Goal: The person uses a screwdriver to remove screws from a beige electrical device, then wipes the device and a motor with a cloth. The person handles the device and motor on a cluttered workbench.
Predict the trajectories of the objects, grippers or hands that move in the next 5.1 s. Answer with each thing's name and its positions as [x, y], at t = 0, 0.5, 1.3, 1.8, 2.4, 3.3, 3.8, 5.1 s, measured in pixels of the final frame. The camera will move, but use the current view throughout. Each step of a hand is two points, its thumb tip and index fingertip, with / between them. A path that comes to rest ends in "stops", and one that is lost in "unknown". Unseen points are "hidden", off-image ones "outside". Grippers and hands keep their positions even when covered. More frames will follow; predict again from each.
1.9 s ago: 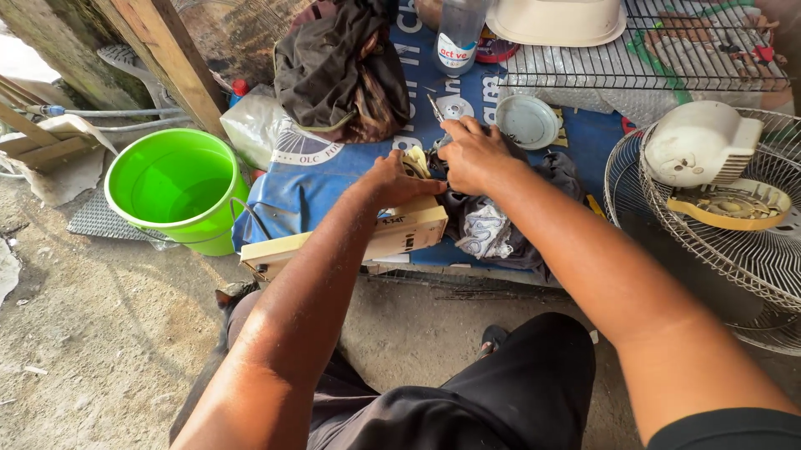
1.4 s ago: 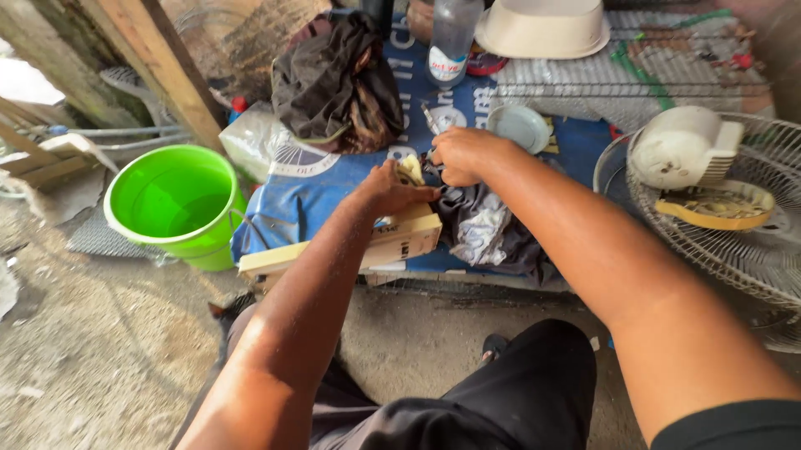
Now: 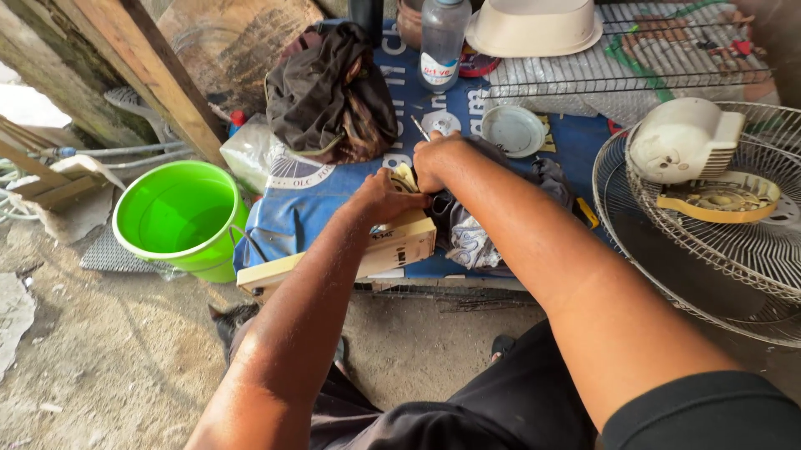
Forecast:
grey cloth with white patterned patch: [482, 231] [493, 225] [507, 202] [509, 208] [501, 214] [517, 215] [515, 213] [520, 222]
metal fan motor: hidden [438, 160] [420, 158] [434, 154] [450, 155] [428, 163] [428, 161] [446, 157]
left hand: [431, 208]/[386, 182] [432, 207]/[382, 174] [428, 196]/[392, 150] [428, 193]/[387, 170] [423, 188]/[383, 158] [427, 195]/[392, 172] [428, 195]/[390, 171] [426, 191]/[387, 166]
right hand: [429, 188]/[425, 172] [466, 171]/[457, 154] [434, 178]/[427, 134] [450, 174]/[450, 152] [549, 179]/[545, 169] [444, 180]/[447, 151] [442, 179]/[440, 162] [460, 182]/[476, 159]

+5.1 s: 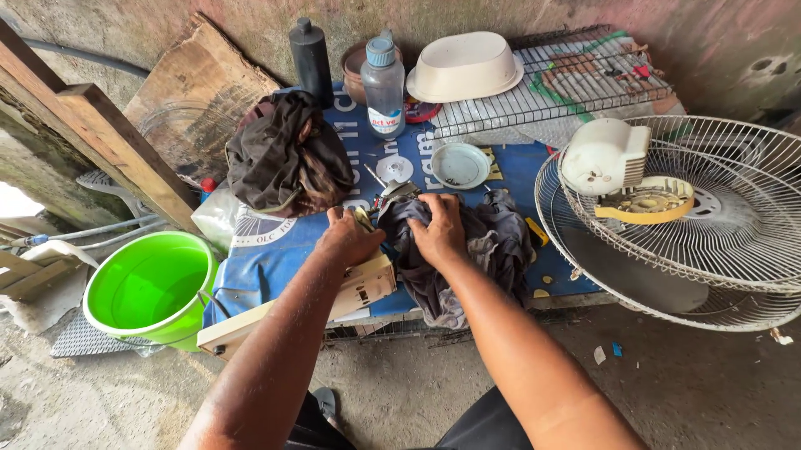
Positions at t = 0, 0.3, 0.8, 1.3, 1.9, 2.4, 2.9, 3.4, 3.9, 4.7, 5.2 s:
grey cloth with white patterned patch: [473, 250] [472, 253] [476, 254] [476, 255] [476, 250] [454, 268] [472, 241] [465, 231] [480, 240] [458, 237] [467, 240]
right hand: [412, 221]/[423, 198] [502, 208]/[505, 200] [404, 222]/[402, 206] [418, 212]/[422, 189] [392, 227]/[414, 178] [418, 211]/[424, 183] [395, 203]/[392, 169] [458, 169]/[465, 152] [415, 221]/[391, 216] [447, 158]/[454, 142] [465, 168]/[475, 161]

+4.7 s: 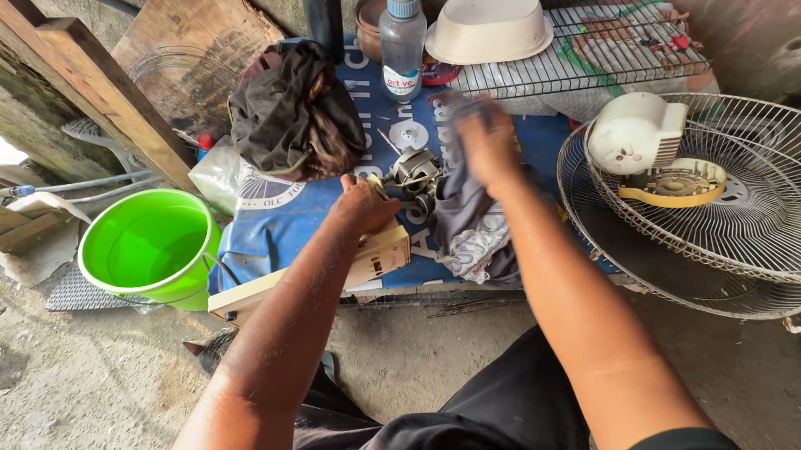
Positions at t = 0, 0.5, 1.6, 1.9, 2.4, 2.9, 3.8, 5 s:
grey cloth with white patterned patch: [473, 206] [481, 210] [484, 184] [488, 202] [506, 214] [471, 230] [517, 242] [526, 244]
left hand: [397, 203]/[356, 178] [398, 199]/[355, 174] [395, 214]/[379, 201] [398, 207]/[354, 188] [397, 204]/[355, 182] [397, 206]/[353, 181] [398, 204]/[356, 187] [393, 201]/[359, 184]
right hand: [469, 121]/[477, 105] [484, 135]/[495, 128] [403, 189]/[387, 178] [413, 175]/[405, 162] [512, 135]/[511, 140] [444, 180]/[446, 167] [432, 222]/[417, 199] [441, 239]/[446, 231]

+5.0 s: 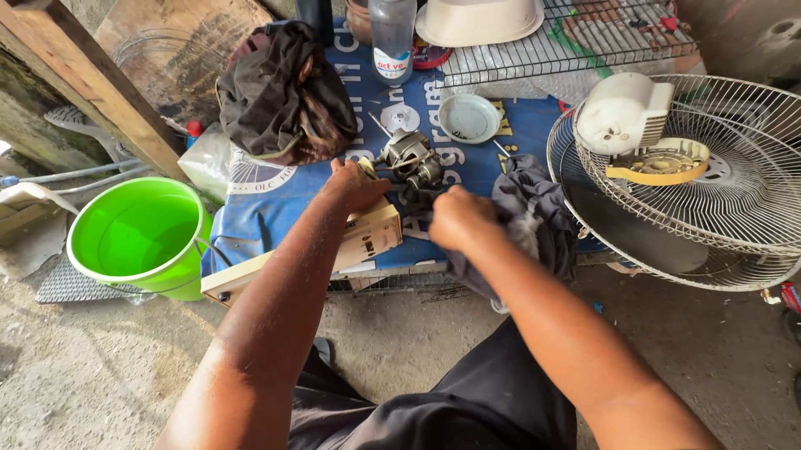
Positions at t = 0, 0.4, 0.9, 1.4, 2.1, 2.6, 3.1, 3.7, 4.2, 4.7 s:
grey cloth with white patterned patch: [519, 222] [514, 210] [511, 231] [511, 220] [502, 211] [469, 217] [489, 185] [465, 195] [457, 180] [486, 210]
beige fan base with teal control panel: [340, 245] [346, 245] [342, 251] [342, 249] [286, 253] [278, 238] [272, 160] [275, 174] [273, 184] [265, 179]
metal fan motor: [412, 159] [403, 151] [412, 161] [402, 154] [407, 152] [403, 151] [425, 149] [404, 162] [398, 153] [398, 153]
left hand: [386, 183]/[352, 166] [387, 192]/[390, 184] [389, 182]/[346, 164] [387, 183]/[345, 168] [396, 241]/[360, 186] [362, 245]/[351, 165] [296, 166]/[299, 118] [302, 156]/[305, 159] [328, 150]/[305, 149] [328, 148]/[302, 146]
right hand: [435, 219]/[440, 211] [401, 181]/[397, 178] [475, 193]/[453, 174] [421, 172]/[426, 144] [458, 150]/[458, 143] [442, 144]/[444, 136] [461, 96]/[449, 107] [424, 119]/[422, 130] [429, 87]/[436, 70] [372, 179]/[365, 170]

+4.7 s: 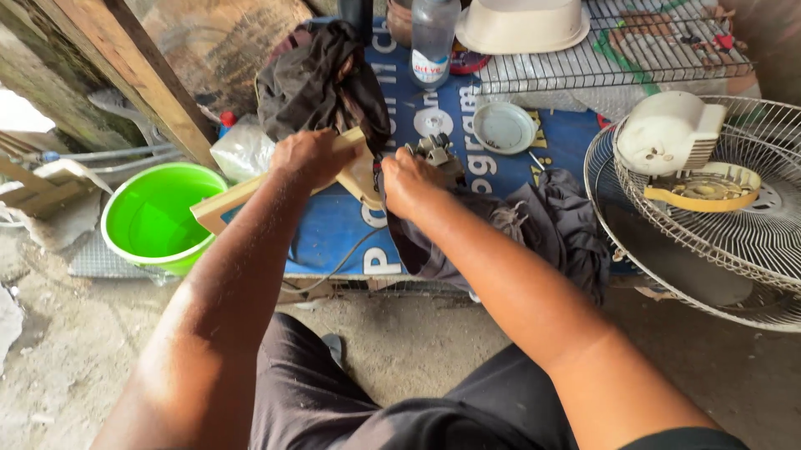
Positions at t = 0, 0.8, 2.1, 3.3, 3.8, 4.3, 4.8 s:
grey cloth with white patterned patch: [513, 231] [520, 233] [510, 233] [515, 241] [520, 243] [529, 250] [499, 238]
beige fan base with teal control panel: [294, 181] [294, 185] [277, 190] [284, 192] stops
left hand: [360, 155]/[333, 151] [363, 155]/[335, 151] [362, 156]/[328, 152] [382, 186]/[393, 174] [383, 191]/[394, 188] [376, 188]/[391, 175] [414, 279]/[414, 261]
right hand: [399, 190]/[393, 180] [405, 213]/[402, 209] [395, 230]/[386, 189] [412, 218]/[411, 181] [402, 230]/[397, 211] [428, 250]/[423, 242] [514, 174]/[507, 178]

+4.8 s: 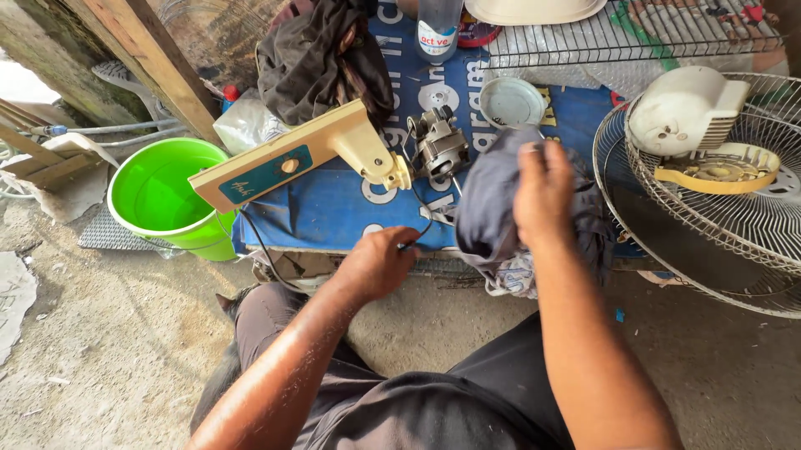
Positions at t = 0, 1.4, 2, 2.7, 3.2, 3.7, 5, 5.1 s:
grey cloth with white patterned patch: [507, 212] [503, 211] [423, 250] [462, 259] [457, 226] [454, 244] stops
metal fan motor: [438, 144] [438, 144] [438, 144] [438, 144] [438, 144] [410, 139] hidden hidden
left hand: [417, 253]/[418, 235] [359, 220]/[336, 176] [283, 234]/[318, 214] [406, 218]/[416, 204] [408, 196]/[391, 170] [410, 197]/[390, 146] stops
right hand: [526, 145]/[518, 150] [356, 212]/[338, 195] [558, 211]/[556, 199] [540, 230]/[528, 207] [456, 103]/[466, 98] [431, 155]/[429, 150] [419, 149]/[416, 139] [420, 150]/[418, 139]

